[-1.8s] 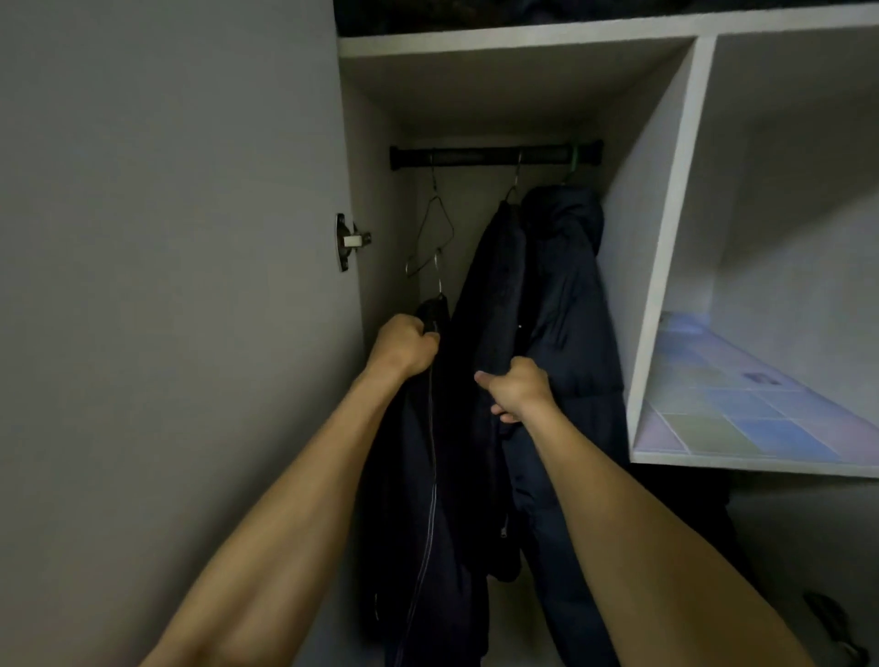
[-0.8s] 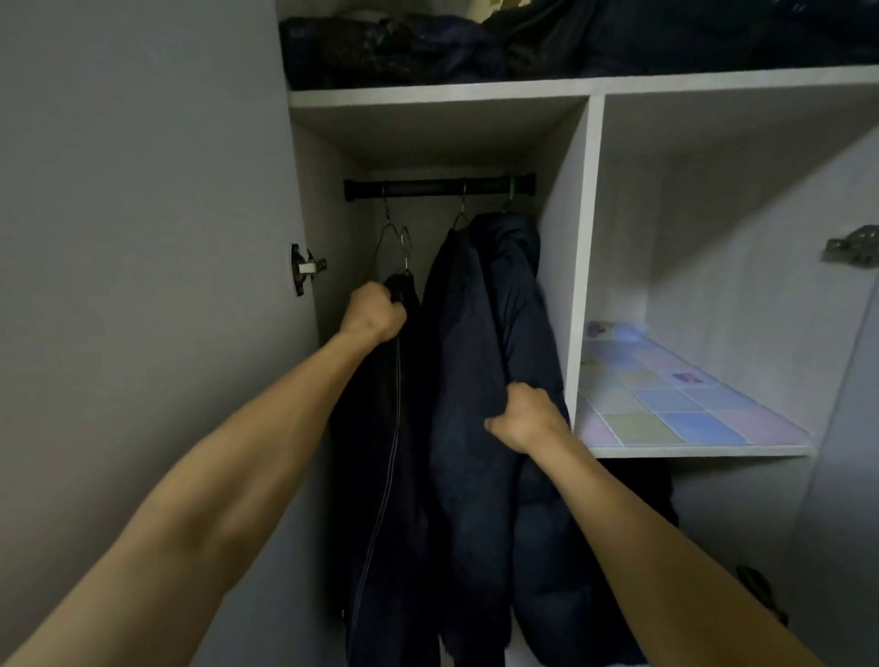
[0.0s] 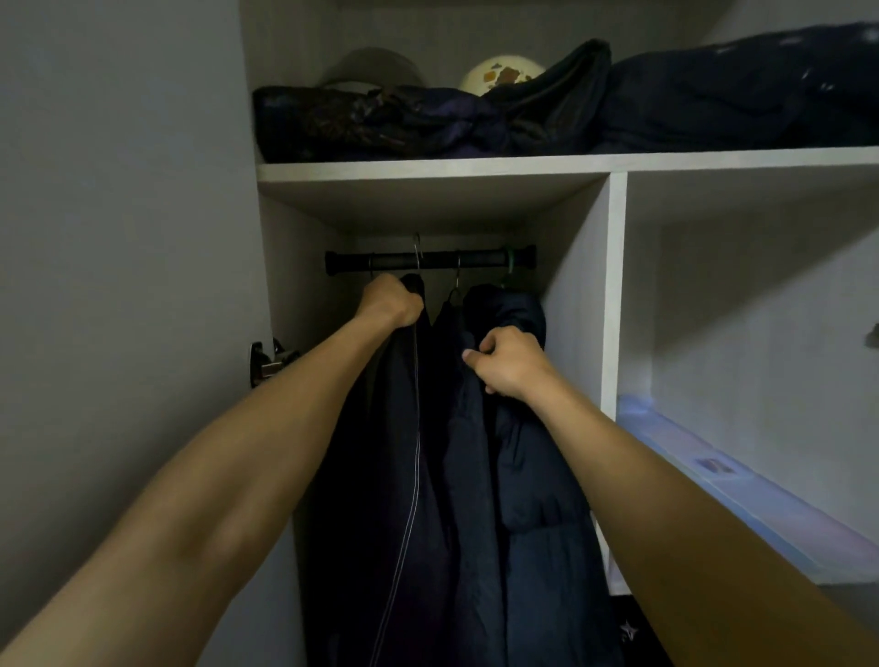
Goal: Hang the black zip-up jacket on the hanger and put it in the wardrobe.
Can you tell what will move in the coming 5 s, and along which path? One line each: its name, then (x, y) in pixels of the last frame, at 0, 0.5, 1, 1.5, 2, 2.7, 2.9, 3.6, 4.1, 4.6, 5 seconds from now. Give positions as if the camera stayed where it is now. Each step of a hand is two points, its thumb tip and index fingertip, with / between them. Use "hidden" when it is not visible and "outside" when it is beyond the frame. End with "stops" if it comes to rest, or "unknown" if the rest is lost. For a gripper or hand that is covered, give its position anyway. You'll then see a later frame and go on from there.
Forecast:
black zip-up jacket with white stripes on a hanger: (385, 481) (389, 455) (403, 475) (404, 495) (399, 502) (399, 502) (399, 502) (399, 502) hidden hidden hidden
dark gray fleece jacket: (467, 495) (461, 464) (461, 466) (458, 487) (453, 497) (453, 497) (453, 497) (453, 497) hidden hidden hidden
thin wire hanger: (371, 357) (371, 357) (371, 357) (371, 357) (372, 319) (364, 328) (387, 379) outside hidden hidden hidden
left hand: (408, 299)/(404, 311) (412, 282)/(409, 291) (421, 317)/(417, 325) (417, 345)/(411, 357) (391, 331)/(360, 319) (411, 313)/(415, 325) (448, 364)/(450, 391) outside unknown
right hand: (465, 350)/(480, 354) (472, 364)/(473, 371) (474, 371)/(483, 375) (474, 384)/(482, 392) (463, 354)/(463, 361) (488, 380)/(478, 385) (491, 428)/(489, 414) outside unknown

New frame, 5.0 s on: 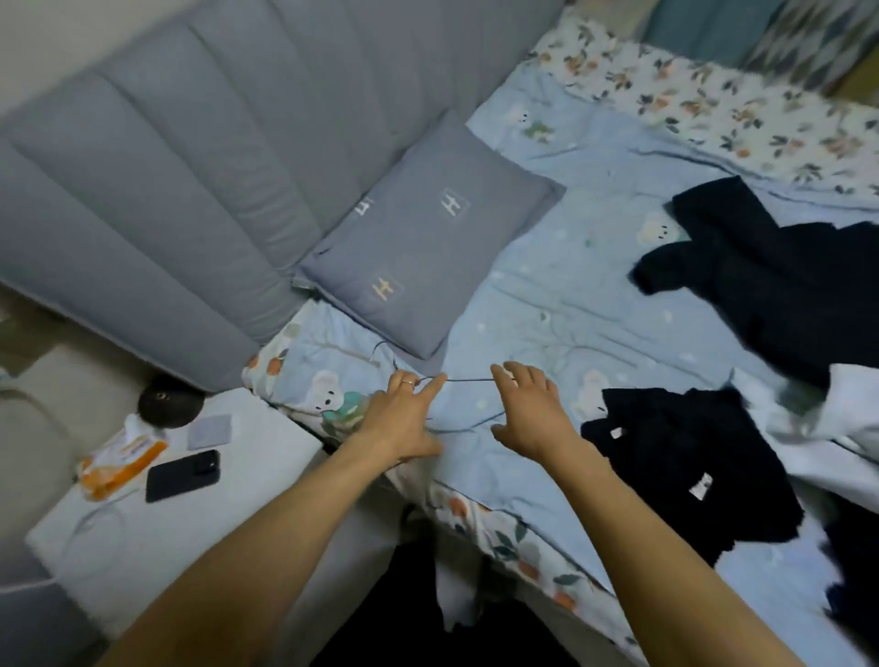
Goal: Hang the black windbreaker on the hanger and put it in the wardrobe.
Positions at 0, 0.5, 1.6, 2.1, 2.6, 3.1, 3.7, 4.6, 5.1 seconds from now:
thin wire hanger: (398, 406) (475, 369) hidden hidden hidden hidden (464, 375) stops
black hooded windbreaker: (783, 282) (783, 282) (783, 282) outside outside outside (867, 265) (623, 386) (707, 361)
left hand: (444, 445)/(440, 368) (532, 360)/(528, 347) (772, 352)/(792, 319) (762, 351)/(762, 350) (769, 313)/(788, 303) (709, 334)/(742, 273) (584, 287)/(630, 271) (486, 385)/(503, 341) (613, 421)/(615, 410)
right hand: (498, 421)/(496, 365) (606, 405)/(612, 398) (852, 396)/(848, 388) (828, 394)/(827, 394) (835, 341)/(876, 320) (782, 319)/(747, 312) (703, 349)/(771, 303) (620, 402)/(621, 393) (709, 474)/(702, 469)

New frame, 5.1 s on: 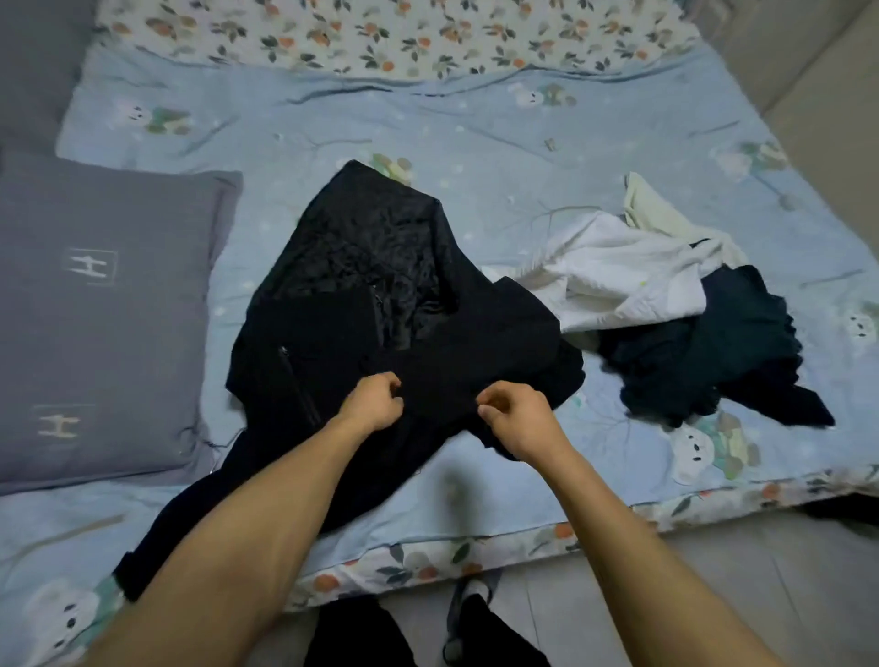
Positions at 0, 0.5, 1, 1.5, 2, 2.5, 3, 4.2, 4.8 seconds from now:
black hooded windbreaker: (378, 344) (389, 341) (392, 355) (435, 359) (446, 351) (463, 348) (515, 349) (656, 543) (688, 525)
left hand: (397, 401)/(397, 385) (415, 377)/(407, 390) (418, 476)/(420, 445) (498, 457)/(498, 435) (514, 334)/(524, 315) (485, 329)/(481, 334) (542, 200)/(550, 212) (724, 355)/(709, 383) (681, 301)/(681, 330)
right hand: (483, 406)/(476, 404) (472, 415)/(467, 416) (471, 423)/(475, 423) (557, 436)/(551, 429) (587, 407)/(582, 407) (606, 397)/(591, 396) (665, 303)/(649, 296) outside/(844, 331) (723, 395)/(638, 396)

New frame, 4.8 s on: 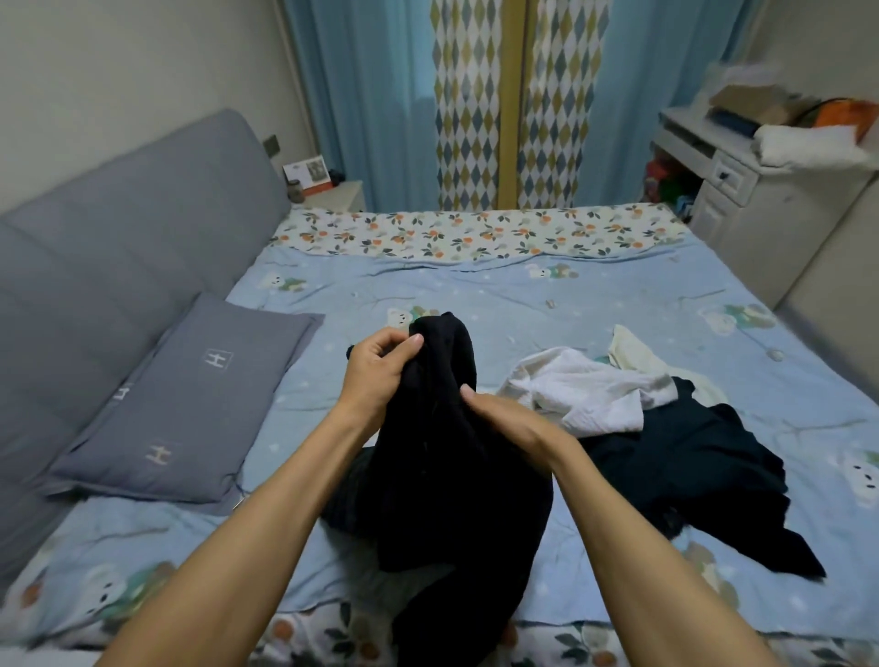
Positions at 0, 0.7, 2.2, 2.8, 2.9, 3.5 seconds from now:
black hooded windbreaker: (446, 481) (456, 462) (458, 527) (474, 535) (475, 524) (500, 429)
left hand: (420, 339)/(420, 352) (434, 398)/(436, 396) (445, 531)/(439, 523) (485, 518)/(489, 517) (486, 495)/(485, 498) (456, 314)/(461, 319)
right hand: (450, 391)/(453, 417) (470, 385)/(489, 397) (472, 532)/(513, 518) (523, 528)/(525, 531) (538, 506)/(545, 514) (592, 337)/(588, 348)

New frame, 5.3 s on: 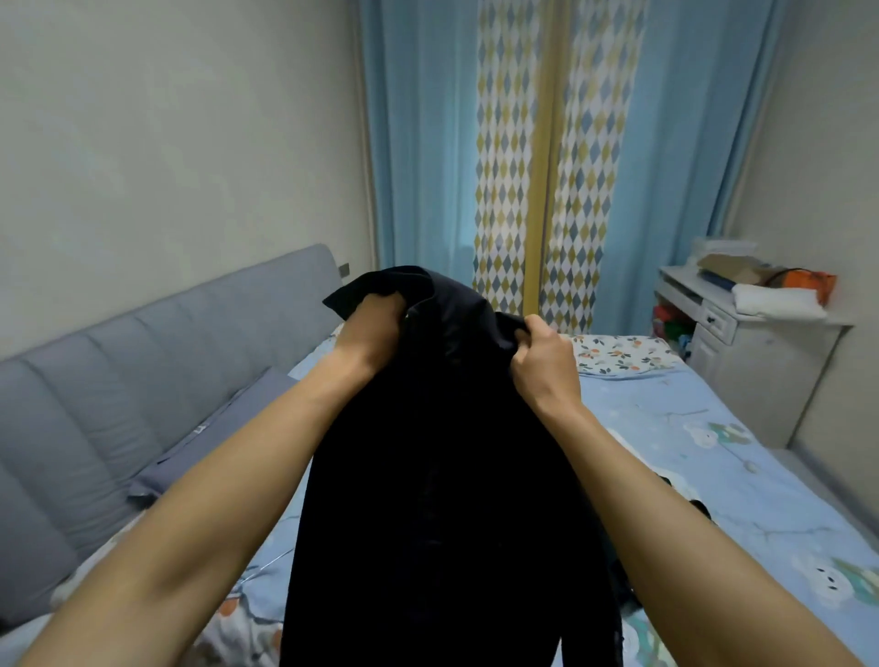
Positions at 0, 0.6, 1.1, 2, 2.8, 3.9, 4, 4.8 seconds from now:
black hooded windbreaker: (439, 495) (422, 465) (433, 430) (445, 499) (418, 477) (418, 474) (417, 474) (432, 521)
left hand: (388, 308)/(390, 311) (406, 382)/(411, 375) (432, 370)/(438, 362) (402, 487)/(399, 488) (361, 441)/(363, 446) (391, 503)/(393, 499) (389, 495)/(400, 495) (393, 613)/(375, 620)
right hand: (524, 328)/(514, 331) (449, 389)/(451, 406) (462, 372)/(471, 390) (464, 474)/(463, 475) (433, 470)/(431, 467) (422, 505)/(413, 514) (425, 491)/(408, 516) (463, 609)/(459, 606)

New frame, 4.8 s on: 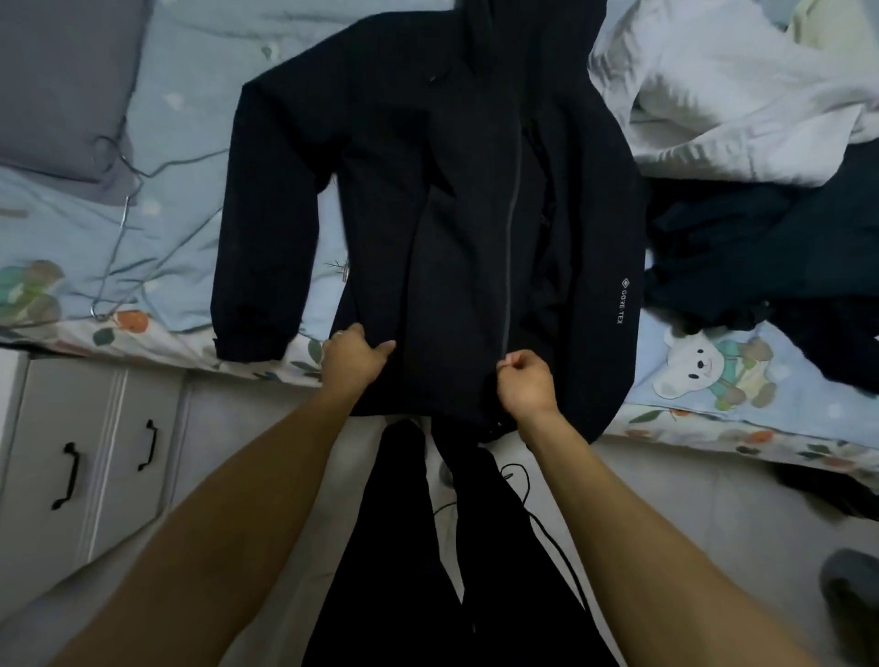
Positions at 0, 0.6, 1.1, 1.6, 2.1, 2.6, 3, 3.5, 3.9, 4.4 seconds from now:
black hooded windbreaker: (453, 213) (430, 234) (453, 227) (471, 224) (480, 232) (519, 214) (494, 221) (494, 221) (460, 227) (408, 200)
left hand: (394, 342)/(368, 343) (312, 362)/(302, 327) (482, 323)/(488, 326) (586, 304)/(593, 290) (712, 204)/(728, 208) outside outside (402, 208)/(410, 204) (228, 279)/(212, 270) (66, 188)/(104, 180)
right hand: (505, 366)/(501, 368) (459, 394)/(461, 402) (566, 350)/(570, 346) (617, 336)/(636, 339) (758, 338)/(754, 335) outside outside (576, 235)/(560, 220) (290, 256)/(286, 251) (180, 181)/(187, 171)

